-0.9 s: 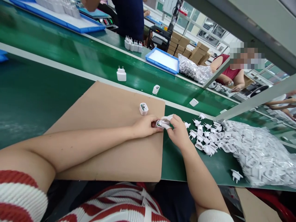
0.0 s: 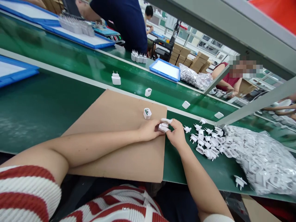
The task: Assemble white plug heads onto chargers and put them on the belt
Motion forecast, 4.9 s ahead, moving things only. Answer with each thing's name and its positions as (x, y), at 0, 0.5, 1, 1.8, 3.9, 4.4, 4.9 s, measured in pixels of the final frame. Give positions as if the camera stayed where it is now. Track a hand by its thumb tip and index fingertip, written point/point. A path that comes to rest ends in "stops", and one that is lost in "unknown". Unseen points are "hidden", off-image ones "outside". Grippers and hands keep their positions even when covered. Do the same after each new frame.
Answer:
white charger body: (163, 128) (154, 86) (106, 75) stops
white charger body: (148, 93) (148, 93) (138, 87) (161, 130) (136, 84) (128, 83) (128, 83)
white charger body: (186, 105) (186, 105) (186, 105) (186, 105) (186, 105) (148, 87) (161, 130)
white two-pin plug head: (164, 126) (154, 83) (105, 69) stops
white two-pin plug head: hidden (186, 129) (187, 120) (175, 126) (135, 79) (129, 78) (129, 78)
white two-pin plug head: hidden hidden hidden hidden (197, 126) (186, 124) (181, 122)
left hand: (164, 134)/(161, 130) (156, 95)/(156, 90) (143, 91)/(138, 83) (162, 135)/(162, 126) (138, 88)/(132, 78) (143, 90)/(143, 87) (164, 134)/(162, 132)
right hand: (166, 129)/(163, 124) (187, 129)/(185, 124) (185, 121)/(184, 117) (169, 124)/(170, 120) (197, 125)/(196, 123) (182, 123)/(187, 120) (178, 123)/(180, 117)

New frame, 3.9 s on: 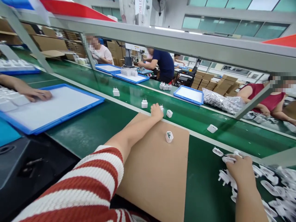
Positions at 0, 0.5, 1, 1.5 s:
white charger body: (170, 113) (166, 113) (181, 157) (180, 156)
white two-pin plug head: (228, 160) (212, 155) (205, 153) (188, 157)
left hand: (162, 112)/(158, 105) (166, 114)/(166, 112) (185, 164)/(183, 161) (185, 164)/(180, 159)
right hand: (228, 159)/(226, 155) (207, 154)/(213, 150) (202, 154)/(204, 147) (189, 158)/(187, 155)

